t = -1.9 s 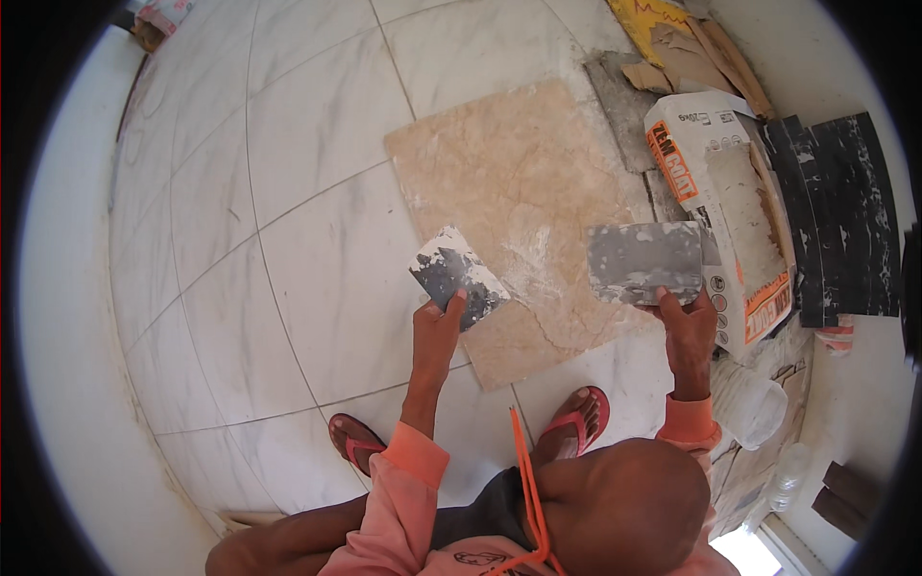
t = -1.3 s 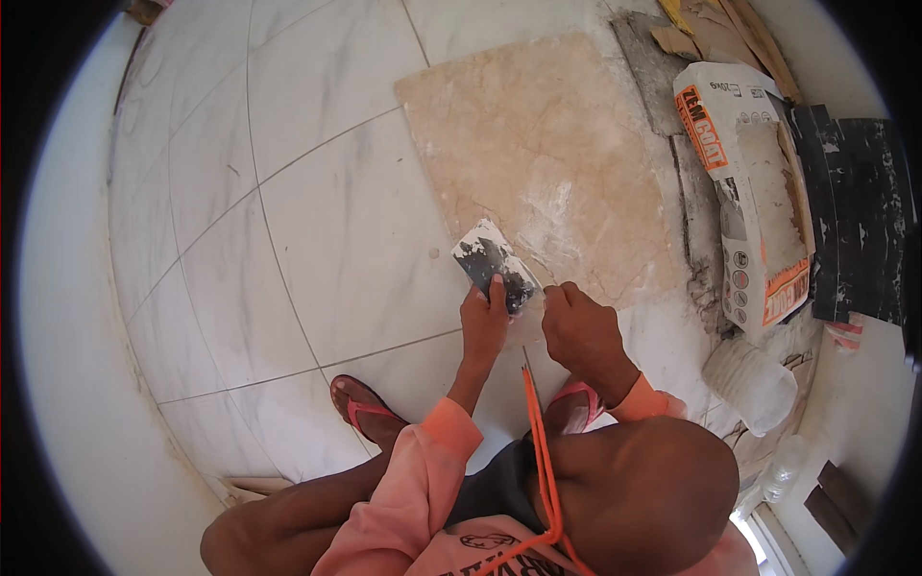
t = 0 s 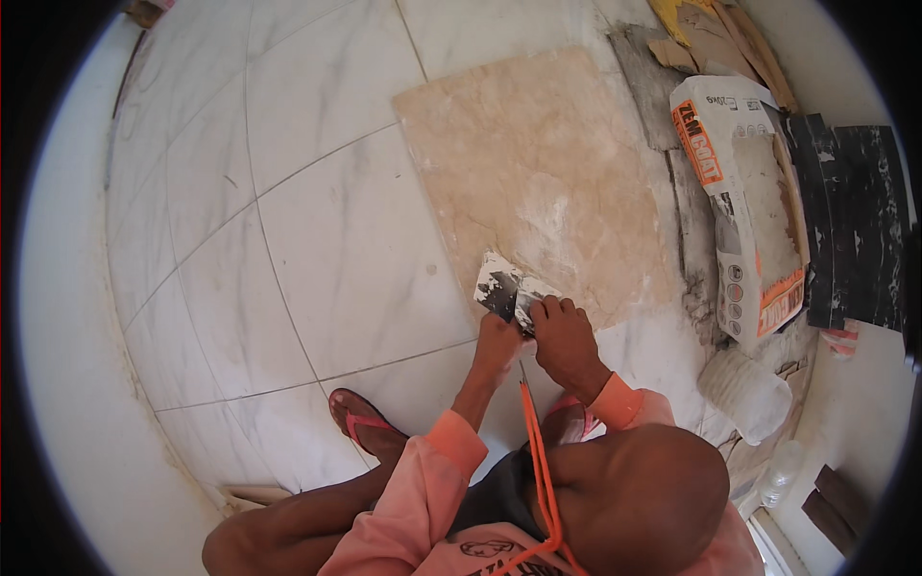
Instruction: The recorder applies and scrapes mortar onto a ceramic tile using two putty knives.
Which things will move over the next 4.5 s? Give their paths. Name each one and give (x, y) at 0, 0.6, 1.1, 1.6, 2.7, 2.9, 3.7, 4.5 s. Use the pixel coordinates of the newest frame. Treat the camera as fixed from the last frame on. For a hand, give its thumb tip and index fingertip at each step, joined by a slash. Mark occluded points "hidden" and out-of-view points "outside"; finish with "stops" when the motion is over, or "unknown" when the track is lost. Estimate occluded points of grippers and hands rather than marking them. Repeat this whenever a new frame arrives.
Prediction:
gray speckled putty knife: (543, 305) (543, 305) (539, 302) (548, 300) (556, 308) (554, 306) (559, 315) (566, 310)
left hand: (523, 315)/(535, 316) (508, 299)/(523, 320) (514, 302)/(529, 312) (520, 305)/(529, 317) (516, 293)/(523, 317) stops
right hand: (542, 335)/(539, 312) (539, 339)/(535, 315) (537, 323)/(536, 302) (541, 315)/(539, 290) (547, 320)/(546, 302) (546, 324)/(545, 305) (551, 329)/(545, 294) (557, 323)/(555, 288)

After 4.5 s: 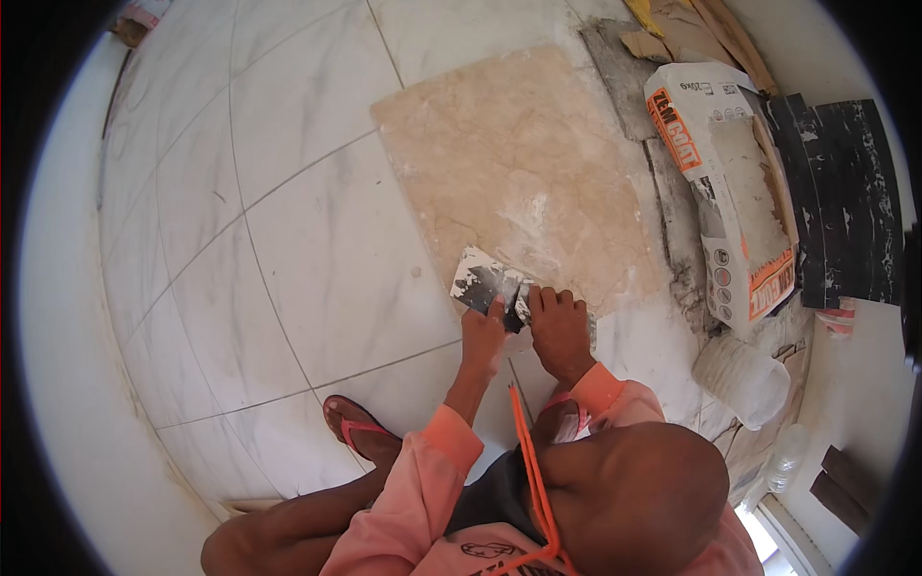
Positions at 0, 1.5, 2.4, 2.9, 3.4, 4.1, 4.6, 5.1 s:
dark putty knife with white mortar crust: (490, 288) (489, 290) (487, 289) (494, 290) (495, 288) (495, 289) (503, 293) (511, 294)
gray speckled putty knife: (552, 308) (542, 299) (538, 303) (542, 303) (543, 300) (539, 301) (530, 315) (514, 313)
left hand: (502, 297)/(509, 312) (504, 302)/(515, 303) (488, 286)/(505, 314) (497, 287)/(511, 322) (495, 285)/(507, 320) (496, 287)/(512, 316) (497, 298)/(505, 292) (509, 315)/(510, 294)
right hand: (543, 321)/(539, 286) (531, 312)/(528, 287) (533, 320)/(529, 296) (538, 322)/(535, 298) (538, 315)/(536, 292) (535, 317)/(533, 297) (531, 334)/(524, 310) (513, 341)/(503, 304)

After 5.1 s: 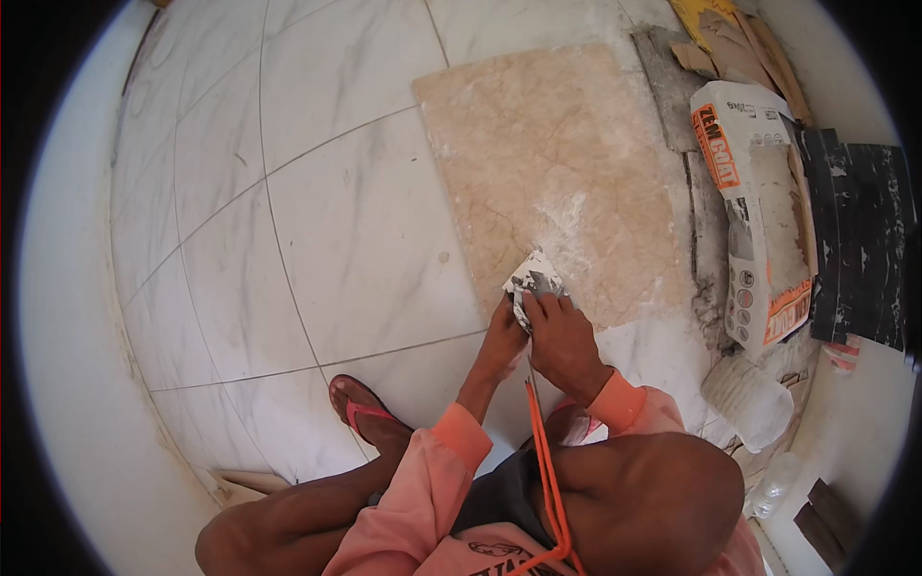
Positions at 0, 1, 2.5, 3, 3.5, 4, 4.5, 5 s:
gray speckled putty knife: (540, 310) (540, 313) (550, 298) (550, 306) (554, 293) (551, 304) (552, 304) (563, 303)
left hand: (534, 311)/(536, 289) (545, 314)/(545, 287) (539, 316)/(546, 307) (537, 316)/(547, 304) (534, 325)/(541, 314) (537, 314)/(542, 307) (540, 304)/(543, 312) (534, 307)/(536, 314)
right hand: (536, 338)/(530, 299) (549, 335)/(530, 300) (542, 319)/(538, 288) (544, 334)/(540, 303) (548, 312)/(547, 285) (545, 334)/(544, 307) (544, 333)/(546, 311) (553, 329)/(555, 301)

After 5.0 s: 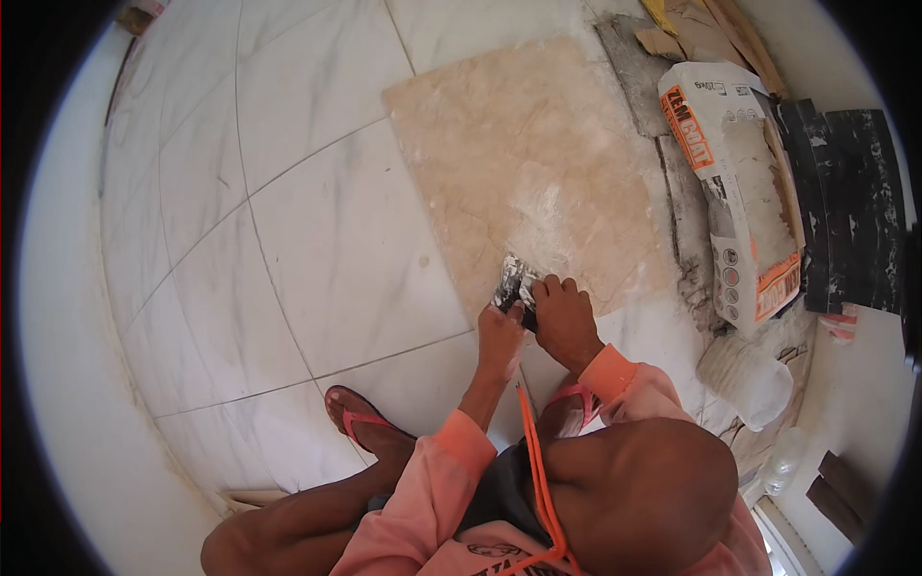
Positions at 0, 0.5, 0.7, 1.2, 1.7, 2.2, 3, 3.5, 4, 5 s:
gray speckled putty knife: (549, 295) (546, 293) (537, 280) (533, 289) (532, 293) (532, 286) (544, 289) (539, 284) (542, 281) (556, 282)
right hand: (542, 322)/(541, 294) (540, 323)/(537, 300) (532, 308)/(528, 286) (526, 313)/(522, 291) (525, 315)/(522, 291) (525, 313)/(519, 288) (537, 309)/(531, 274) (527, 307)/(523, 273) (532, 308)/(528, 272) (554, 302)/(553, 282)

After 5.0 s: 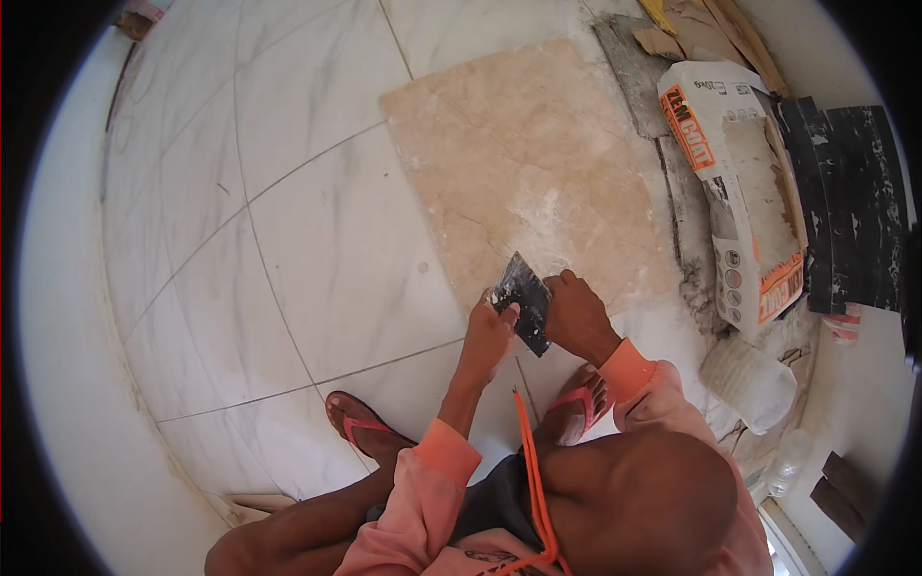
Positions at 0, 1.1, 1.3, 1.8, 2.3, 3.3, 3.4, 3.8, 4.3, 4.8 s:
dark putty knife with white mortar crust: (521, 301) (525, 246) (533, 247) (543, 237) (472, 279) (489, 302) stops
gray speckled putty knife: (553, 288) (568, 274) (579, 288) (576, 285) (579, 314) (540, 342) (544, 342) (541, 321) (542, 325) (533, 332)
left hand: (516, 305)/(519, 299) (517, 280)/(516, 246) (534, 292)/(565, 250) (496, 265)/(466, 227) (460, 285)/(482, 284) (481, 310)/(493, 335) (485, 311)/(494, 336) (491, 310)/(503, 320) (512, 321)/(514, 323) (509, 315)/(511, 320)
right hand: (551, 308)/(550, 287) (565, 256)/(565, 259) (581, 249)/(570, 257) (590, 245)/(582, 231) (574, 314)/(574, 304) (535, 350)/(527, 319) (536, 353)/(527, 324) (540, 334)/(532, 309) (541, 339)/(528, 311) (533, 343)/(528, 325)

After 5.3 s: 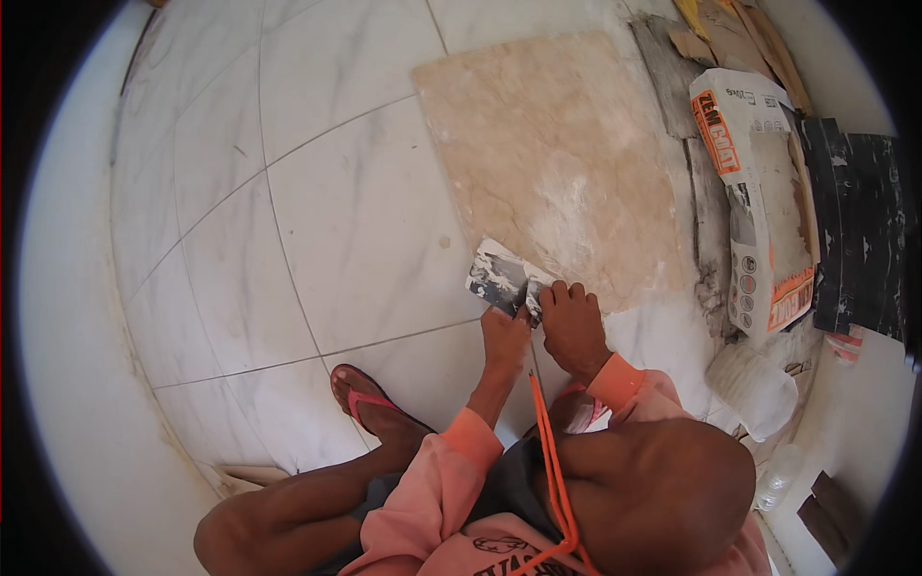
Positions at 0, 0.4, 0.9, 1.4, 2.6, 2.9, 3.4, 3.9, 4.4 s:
left hand: (534, 299)/(533, 305) (534, 307)/(535, 310) (528, 304)/(528, 304) (531, 312)/(534, 302) (530, 317)/(528, 309) (534, 314)/(534, 309) (527, 296)/(531, 297) (521, 294)/(525, 306) (514, 297)/(520, 289)
right hand: (550, 324)/(548, 302) (550, 318)/(551, 303) (539, 328)/(540, 312) (534, 326)/(536, 308) (532, 313)/(535, 295) (540, 312)/(544, 290) (548, 311)/(549, 292) (547, 328)/(548, 311) (557, 318)/(556, 296)

